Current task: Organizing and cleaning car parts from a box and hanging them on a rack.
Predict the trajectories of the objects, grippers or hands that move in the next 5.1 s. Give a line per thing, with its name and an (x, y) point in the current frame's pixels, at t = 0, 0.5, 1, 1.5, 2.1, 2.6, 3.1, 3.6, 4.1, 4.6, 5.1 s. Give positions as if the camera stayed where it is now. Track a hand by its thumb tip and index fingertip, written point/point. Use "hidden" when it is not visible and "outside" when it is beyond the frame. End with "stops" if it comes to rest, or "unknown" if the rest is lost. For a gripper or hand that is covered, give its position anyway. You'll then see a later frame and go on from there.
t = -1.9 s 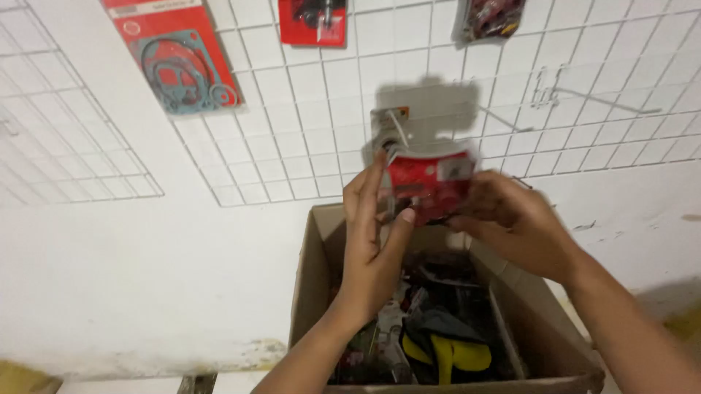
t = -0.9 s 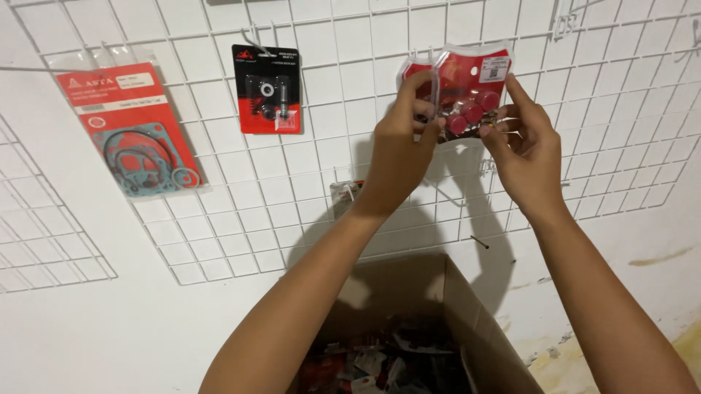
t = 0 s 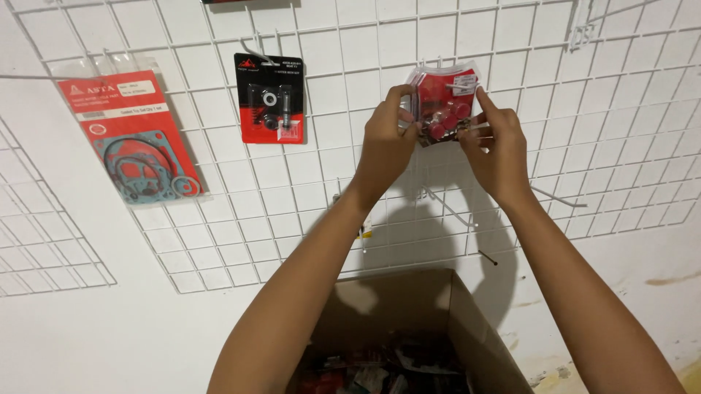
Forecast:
red blister pack of small parts: hidden hidden hidden hidden hidden hidden (375, 349) (383, 316) (340, 336) (353, 328) (363, 322)
grey and yellow cloth: (433, 387) (433, 387) (433, 387) (433, 387) outside outside outside (381, 369) outside (332, 349) (349, 334)
left hand: (416, 126)/(414, 90) (415, 129)/(419, 95) (413, 143)/(412, 120) (339, 271)/(337, 246) (358, 354)/(358, 362) (380, 368)/(378, 367) (356, 326)/(357, 337) (363, 316)/(370, 317) (288, 300)/(337, 280) (332, 308)/(365, 308) (356, 279)/(383, 287)
right hand: (463, 134)/(483, 89) (466, 136)/(477, 93) (479, 140)/(496, 103) (460, 288)/(460, 285) outside outside outside (387, 282)/(389, 299) (370, 356)/(367, 361) (358, 389)/(348, 348) (352, 357)/(355, 326)

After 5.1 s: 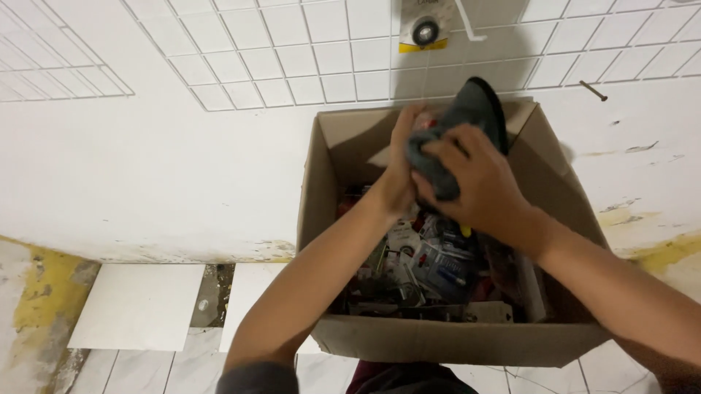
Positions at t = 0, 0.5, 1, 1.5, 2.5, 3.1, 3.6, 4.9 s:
red blister pack of small parts: (425, 148) (427, 162) (451, 168) (434, 166) (435, 185) (451, 192) (458, 185) (477, 176)
grey and yellow cloth: (460, 142) (461, 145) (500, 146) (482, 155) (464, 184) (493, 171) (473, 198) (487, 187)
left hand: (426, 95)/(457, 109) (415, 100)/(443, 116) (447, 99)/(480, 120) (421, 145)/(430, 142) (419, 203)/(428, 181) (429, 208)/(436, 182) (429, 211)/(433, 191) (444, 193)/(450, 172)
right hand: (416, 180)/(426, 148) (442, 122)/(462, 103) (472, 127)/(503, 108) (479, 184)/(503, 102) (472, 230)/(456, 166) (502, 213)/(486, 149) (472, 241)/(453, 192) (469, 229)/(445, 186)

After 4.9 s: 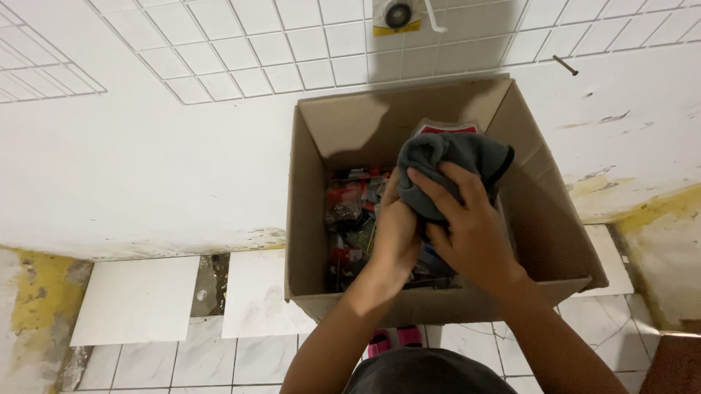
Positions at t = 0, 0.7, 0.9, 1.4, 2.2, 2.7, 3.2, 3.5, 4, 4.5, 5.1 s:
red blister pack of small parts: (444, 162) (426, 168) (423, 164) (429, 165) (425, 165) (405, 150) (403, 151) (418, 152) (433, 156) (424, 157) (428, 161)
grey and yellow cloth: (449, 173) (455, 156) (438, 164) (456, 156) (441, 164) (436, 183) (428, 190) (453, 178) (471, 166) (464, 168) (463, 161)
left hand: (414, 181)/(419, 159) (407, 182)/(419, 165) (407, 181)/(416, 168) (415, 182)/(427, 164) (406, 181)/(419, 161) (385, 175)/(388, 155) (380, 173)/(385, 156) (391, 177)/(396, 158) (405, 178)/(415, 159) stops
right hand: (438, 215)/(411, 175) (462, 194)/(447, 138) (453, 212)/(416, 161) (459, 206)/(435, 154) (456, 213)/(411, 169) (449, 218)/(425, 175) (440, 226)/(421, 185) (455, 205)/(451, 163) (473, 199)/(469, 149) (462, 197)/(468, 154) (476, 206)/(457, 154)

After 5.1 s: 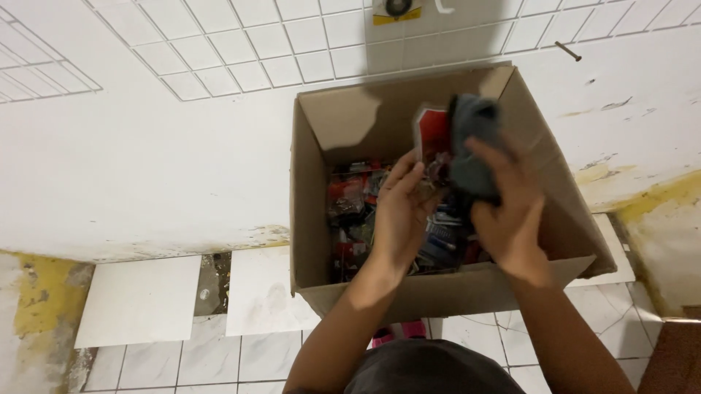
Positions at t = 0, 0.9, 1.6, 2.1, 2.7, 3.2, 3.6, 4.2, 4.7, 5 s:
red blister pack of small parts: (436, 150) (399, 136) (437, 146) (432, 140) (449, 148) (450, 153) (451, 158) (449, 162) (438, 149) (414, 142)
grey and yellow cloth: (473, 148) (488, 150) (466, 157) (450, 168) (447, 175) (445, 171) (436, 175) (491, 146) (476, 155) (447, 182)
left hand: (417, 167)/(424, 147) (376, 160)/(371, 140) (430, 165)/(438, 148) (405, 164)/(412, 143) (419, 174)/(431, 154) (423, 178)/(432, 158) (422, 183)/(430, 169) (428, 181)/(440, 163) (407, 175)/(417, 155) (390, 178)/(398, 159)
right hand: (485, 194)/(467, 141) (499, 158)/(520, 149) (422, 202)/(481, 126) (472, 211)/(458, 151) (462, 204)/(446, 155) (468, 209)/(450, 155) (459, 209)/(430, 160) (498, 184)/(496, 120) (489, 198)/(476, 135) (464, 231)/(441, 171)

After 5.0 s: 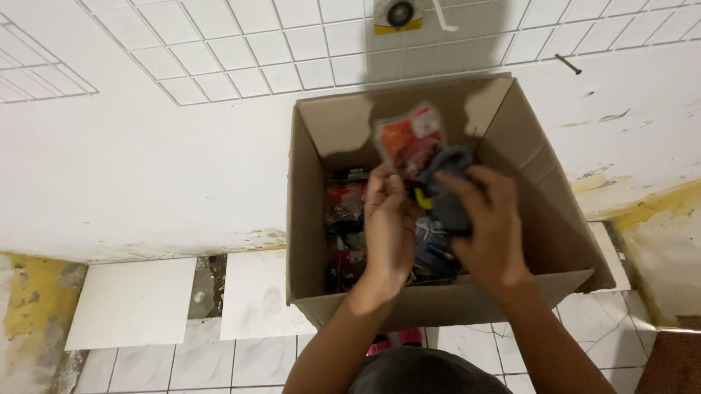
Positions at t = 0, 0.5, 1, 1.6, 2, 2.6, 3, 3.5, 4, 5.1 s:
red blister pack of small parts: (414, 148) (427, 149) (428, 150) (427, 155) (422, 155) (454, 169) (426, 165) (419, 157) (417, 163) (430, 180)
grey and yellow cloth: (447, 188) (460, 179) (461, 184) (472, 181) (450, 204) (489, 172) (433, 215) (443, 213) (454, 201) (485, 185)
left hand: (390, 183)/(398, 164) (400, 179)/(408, 163) (408, 174)/(407, 157) (407, 185)/(410, 169) (405, 183)/(404, 161) (438, 190)/(447, 167) (390, 176)/(389, 166) (387, 172)/(388, 158) (391, 176)/(390, 162) (404, 176)/(399, 164)
right hand: (464, 238)/(442, 177) (470, 214)/(456, 163) (467, 202)/(459, 164) (475, 183)/(477, 154) (444, 221)/(445, 193) (492, 185)/(476, 155) (427, 228)/(415, 214) (444, 236)/(425, 210) (455, 221)/(439, 192) (485, 199)/(480, 166)

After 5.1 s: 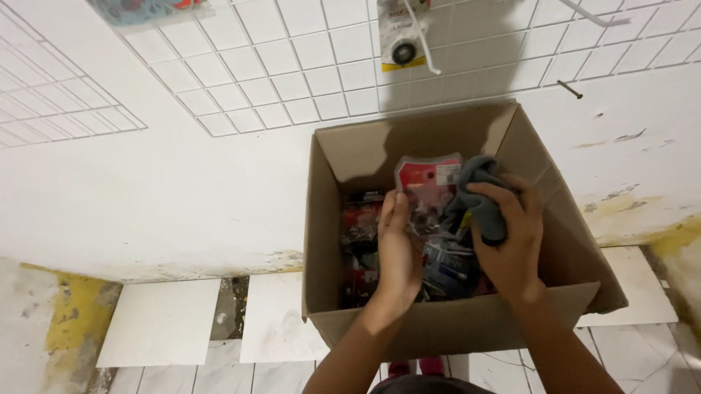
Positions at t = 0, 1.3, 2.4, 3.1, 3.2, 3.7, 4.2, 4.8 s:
red blister pack of small parts: (427, 195) (445, 198) (425, 206) (439, 202) (427, 204) (424, 206) stops
grey and yellow cloth: (476, 199) (500, 195) (431, 246) (431, 217) (430, 249) (450, 249) (459, 225) (456, 224)
left hand: (402, 191)/(400, 181) (422, 211)/(435, 204) (395, 177)/(424, 191) (403, 187)/(423, 189) (397, 183)/(425, 195) (390, 192)/(423, 184) (393, 191)/(421, 186) (391, 194)/(415, 191)
right hand: (479, 213)/(470, 182) (497, 206)/(512, 167) (425, 258)/(413, 244) (423, 233)/(422, 218) (421, 255)/(416, 247) (469, 264)/(446, 249) (461, 242)/(448, 225) (468, 244)/(451, 226)

